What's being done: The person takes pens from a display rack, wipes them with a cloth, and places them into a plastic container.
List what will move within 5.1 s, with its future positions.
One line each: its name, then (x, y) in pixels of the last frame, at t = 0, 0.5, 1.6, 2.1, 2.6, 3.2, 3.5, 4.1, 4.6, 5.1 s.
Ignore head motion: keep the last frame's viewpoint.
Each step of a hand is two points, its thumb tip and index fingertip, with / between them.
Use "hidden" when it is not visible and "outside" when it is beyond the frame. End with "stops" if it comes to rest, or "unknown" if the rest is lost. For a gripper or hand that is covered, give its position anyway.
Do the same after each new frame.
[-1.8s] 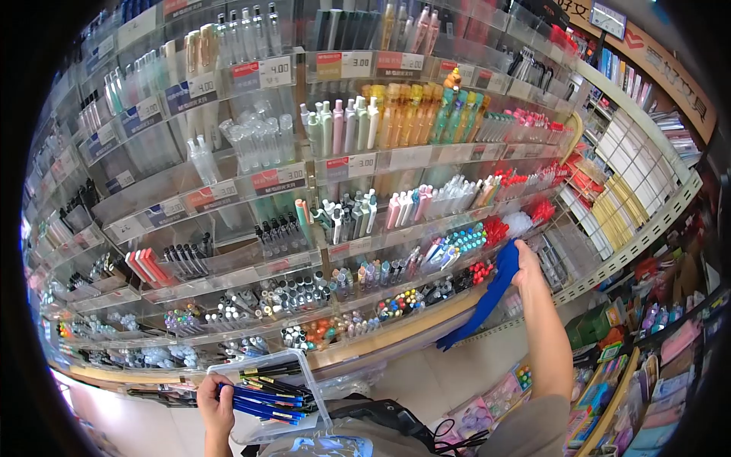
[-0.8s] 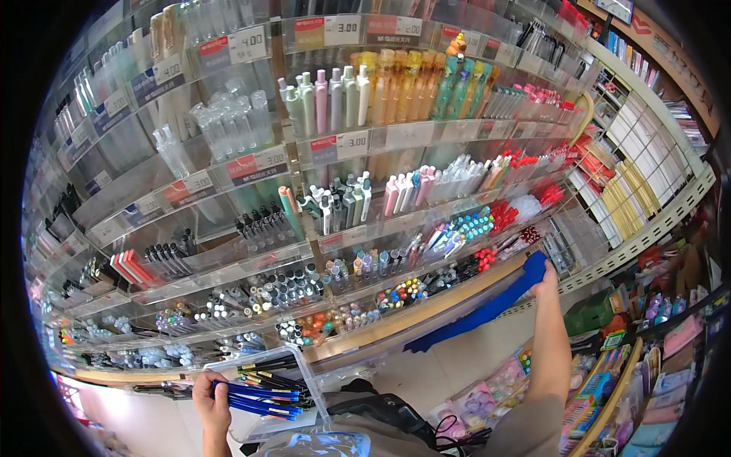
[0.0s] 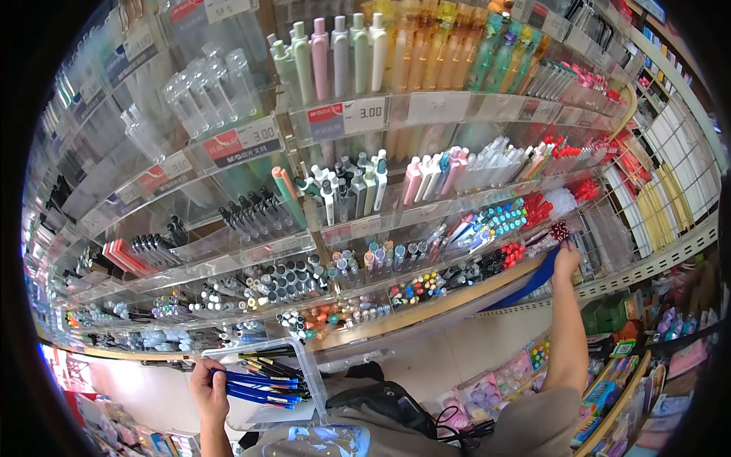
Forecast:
blue cloth: (535, 280) (502, 296) (371, 348) (350, 359) (317, 362) (265, 381) (228, 417) (262, 405) stops
bunch of blue pens: (258, 387) (253, 395) (233, 401) (229, 401) (227, 401) (226, 402) (225, 401) (113, 361) hidden hidden
clear plastic container: (267, 383) (265, 386) (261, 385) (257, 387) (254, 388) (244, 391) (237, 395) (227, 404) (227, 399) (231, 396)
left hand: (221, 369)/(221, 372) (218, 374)/(218, 376) (198, 375)/(202, 383) (195, 374)/(201, 382) (193, 375)/(199, 383) (194, 374)/(199, 380) (192, 375)/(198, 380) (85, 334)/(89, 334) unknown
right hand: (563, 241)/(564, 239) (516, 273)/(522, 265) (368, 350)/(368, 326) (352, 361)/(349, 345) (322, 365)/(320, 357) (299, 362)/(280, 311) (224, 383)/(222, 371) (237, 367)/(237, 365) (235, 375)/(236, 371) (239, 373)/(240, 369)

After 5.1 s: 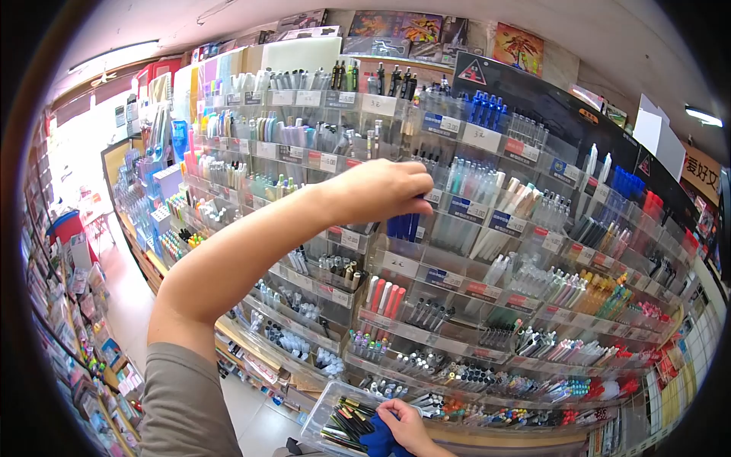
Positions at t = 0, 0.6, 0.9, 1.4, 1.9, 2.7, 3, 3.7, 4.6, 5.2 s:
bunch of blue pens: (404, 219) (407, 227) (405, 232) (410, 226) (404, 238) stops
left hand: (427, 211)/(415, 193) (422, 228)/(414, 218) (417, 224)/(414, 215) (413, 218)/(409, 210) (410, 224)/(413, 218) (412, 212)/(413, 204) (409, 211)/(405, 202) (415, 222)/(413, 211) (412, 201)/(402, 194) (413, 209)/(401, 201)
right hand: (377, 411)/(376, 409) (433, 250)/(440, 229) (406, 231)/(420, 203) (422, 224)/(417, 216) (413, 240)/(417, 232) (412, 226)/(421, 204) (413, 229)/(414, 216) (401, 221)/(410, 194) (404, 231)/(401, 225) (397, 217)/(401, 197)

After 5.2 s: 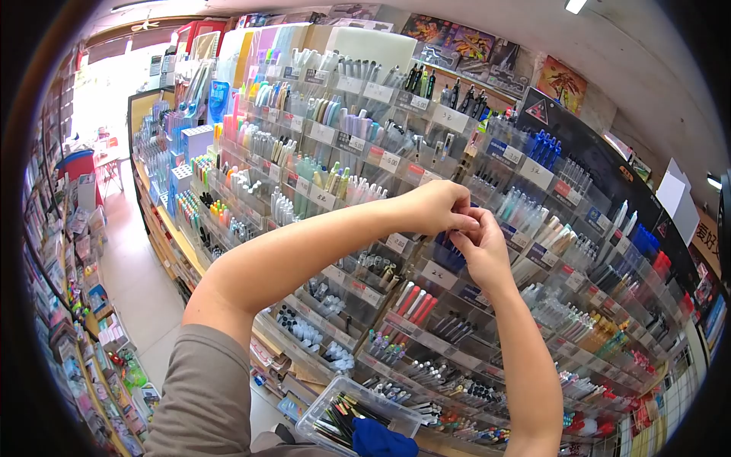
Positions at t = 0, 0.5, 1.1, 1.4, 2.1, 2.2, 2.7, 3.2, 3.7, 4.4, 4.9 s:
blue cloth: (383, 438) (383, 438) (383, 438) (383, 438) (383, 438) (383, 438) (381, 437) (430, 432) (424, 432) (424, 434) (435, 430)
bunch of black pens: (339, 419) (339, 419) (339, 419) (339, 419) (339, 419) (339, 419) (339, 419) (360, 425) (357, 425) (356, 428) (379, 432)
left hand: (470, 227)/(459, 216) (451, 231)/(442, 221) (435, 245)/(435, 228) (427, 242)/(424, 230) (361, 387)/(360, 380) (355, 393)/(355, 386) (349, 422)/(362, 406) (341, 441)/(376, 421) (359, 430)/(373, 419) (363, 433)/(366, 425) (358, 440)/(370, 427)
right hand: (453, 231)/(459, 213) (455, 226)/(453, 224) (450, 218)/(455, 224) (440, 226)/(451, 234) (452, 241)/(460, 235) (446, 286)/(454, 280) (404, 445)/(409, 437) (460, 432)/(461, 431) (451, 432)/(453, 432) (448, 433)/(450, 433) (466, 427)/(465, 428)

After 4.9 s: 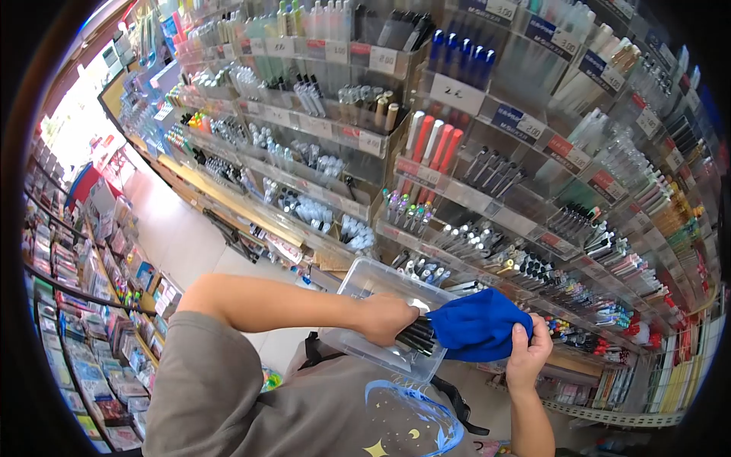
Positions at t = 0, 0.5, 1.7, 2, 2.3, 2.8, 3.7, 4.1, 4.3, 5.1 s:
blue cloth: (480, 326) (415, 326) (432, 343) stops
bunch of black pens: (411, 330) (371, 303) (379, 327) (375, 327) (374, 327) (370, 316) (375, 324) (375, 326) (373, 327) (381, 325)
white pen: hidden (389, 316) (588, 83) (537, 51) (496, 59) (499, 70) stops
cream pen: hidden (380, 308) (391, 330) (387, 331) (387, 329) (384, 323) (424, 287) (559, 54) (513, 78) (510, 80)
left hand: (390, 341)/(403, 322) (389, 320)/(407, 298) (398, 339)/(414, 320) (395, 338)/(410, 320) (395, 337)/(410, 319) (390, 328)/(410, 308) (397, 331)/(412, 318) (397, 331)/(413, 316) (395, 332)/(412, 317) (400, 341)/(417, 326)
right hand: (517, 324)/(516, 325) (427, 341)/(434, 319) (658, 96)/(668, 98) (555, 33)/(566, 21) (506, 57)/(510, 49) (444, 187)/(450, 172) (479, 237)/(474, 229) (604, 31)/(606, 29) (519, 58)/(527, 54) (425, 298)/(427, 288)

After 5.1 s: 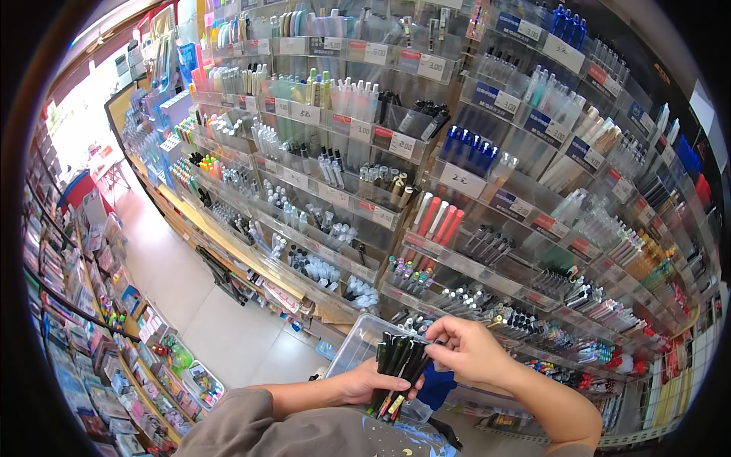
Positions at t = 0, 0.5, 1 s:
black pen with yellow label: (411, 379) (593, 166) (518, 173)
right hand: (430, 350)/(431, 341) (640, 171)/(638, 168) (517, 159)/(520, 162)

